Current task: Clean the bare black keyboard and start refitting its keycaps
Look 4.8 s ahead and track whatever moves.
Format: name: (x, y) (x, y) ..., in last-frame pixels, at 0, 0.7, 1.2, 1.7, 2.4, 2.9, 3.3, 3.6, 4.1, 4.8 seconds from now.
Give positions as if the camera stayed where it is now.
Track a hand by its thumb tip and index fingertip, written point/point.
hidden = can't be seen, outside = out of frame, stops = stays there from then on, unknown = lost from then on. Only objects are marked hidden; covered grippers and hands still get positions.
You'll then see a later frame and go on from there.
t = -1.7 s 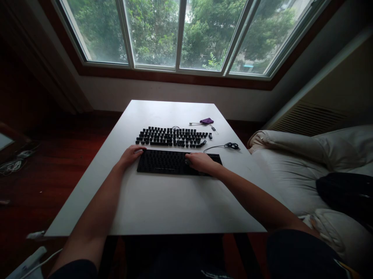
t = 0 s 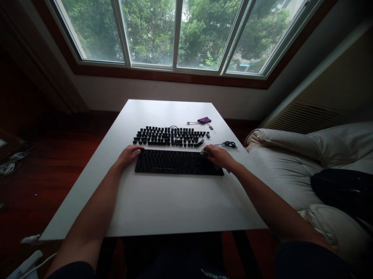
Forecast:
grey cleaning cloth: (206, 154) (206, 155) (194, 154) (195, 157) (209, 160) (221, 160) (220, 157) (207, 156) (206, 155) (203, 157)
right hand: (209, 156)/(204, 151) (210, 154)/(203, 156) (197, 157)/(195, 155) (198, 162)/(193, 161) (213, 162)/(207, 160) (222, 162)/(219, 161) (217, 159)/(217, 157) (204, 159)/(203, 158) (204, 158)/(205, 157) (201, 159)/(201, 158)

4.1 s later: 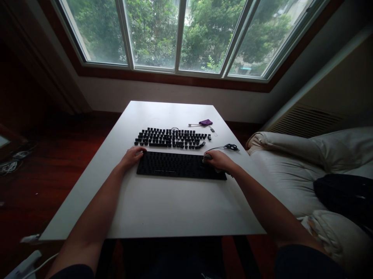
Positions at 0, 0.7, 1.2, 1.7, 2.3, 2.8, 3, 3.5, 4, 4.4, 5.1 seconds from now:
grey cleaning cloth: (207, 158) (204, 160) (215, 161) (225, 159) (167, 154) (150, 160) (143, 162) (171, 165) (195, 166) (225, 164) (199, 164)
right hand: (205, 161)/(206, 161) (202, 162)/(202, 161) (214, 162)/(215, 162) (223, 162)/(222, 160) (170, 157)/(164, 154) (145, 164)/(142, 164) (147, 166)/(146, 167) (175, 168)/(171, 167) (201, 169)/(195, 169) (228, 168)/(223, 166) (201, 163)/(199, 159)

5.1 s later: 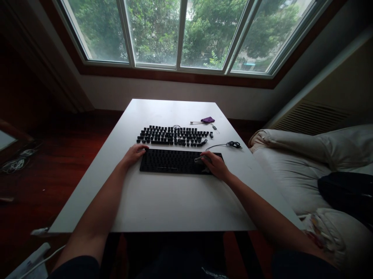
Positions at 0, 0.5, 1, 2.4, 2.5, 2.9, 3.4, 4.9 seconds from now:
grey cleaning cloth: (201, 160) (197, 160) (161, 155) (161, 158) (164, 158) (171, 160) (185, 161) (227, 163)
right hand: (203, 159)/(201, 156) (201, 161)/(197, 158) (158, 158)/(158, 154) (165, 160)/(162, 157) (168, 160)/(164, 157) (175, 160)/(172, 162) (189, 161)/(183, 162) (231, 163)/(224, 162)

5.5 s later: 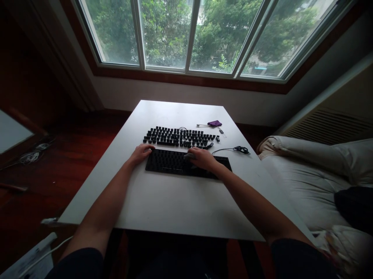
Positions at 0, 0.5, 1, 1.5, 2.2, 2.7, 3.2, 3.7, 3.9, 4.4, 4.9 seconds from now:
grey cleaning cloth: (190, 157) (151, 158) (153, 160) (161, 162) (190, 166) (213, 170) (224, 169) (241, 170) (240, 163) (170, 161) (152, 163)
right hand: (191, 160)/(188, 155) (149, 160)/(150, 155) (155, 161)/(154, 156) (164, 164)/(161, 162) (193, 169)/(189, 167) (216, 173)/(209, 170) (225, 174)/(220, 171) (241, 172)/(238, 170) (237, 165)/(236, 162) (172, 164)/(168, 158) (154, 164)/(150, 163)

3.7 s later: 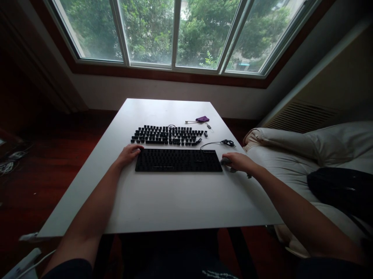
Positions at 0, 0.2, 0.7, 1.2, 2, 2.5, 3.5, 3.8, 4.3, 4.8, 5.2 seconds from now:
grey cleaning cloth: (227, 163) (226, 156) (159, 159) (140, 163) (176, 164) (196, 164) (231, 162) (202, 162) (137, 172) (167, 172) (202, 170)
right hand: (227, 164)/(225, 162) (223, 158)/(222, 155) (160, 162)/(156, 157) (142, 164)/(139, 163) (177, 166)/(171, 166) (197, 166)/(191, 165) (227, 163)/(225, 161) (198, 164)/(195, 159) (139, 172)/(136, 173) (169, 172)/(166, 170) (203, 170)/(201, 168)

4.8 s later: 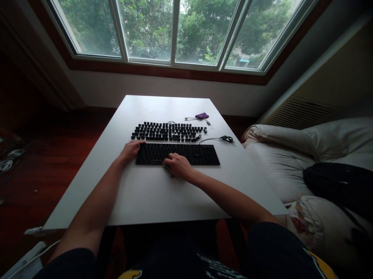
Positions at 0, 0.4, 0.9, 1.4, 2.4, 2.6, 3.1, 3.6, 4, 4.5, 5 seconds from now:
grey cleaning cloth: (167, 167) (201, 165) (218, 152) (191, 144) (205, 147) (206, 155) (194, 156) (206, 152) (164, 154) (170, 153) (207, 154)
left hand: (139, 147)/(146, 142) (139, 146)/(145, 142) (139, 146)/(145, 142) (139, 146)/(145, 141) (138, 146)/(145, 141) (138, 146)/(145, 142) (139, 146)/(145, 143) (145, 147)/(147, 143) stops
right hand: (170, 166)/(167, 165) (203, 165)/(201, 163) (220, 152)/(218, 148) (191, 144)/(190, 142) (205, 150)/(203, 146) (206, 156)/(204, 154) (196, 158)/(192, 154) (206, 153)/(204, 150) (164, 153)/(161, 152) (174, 155)/(168, 158) (215, 158)/(206, 159)

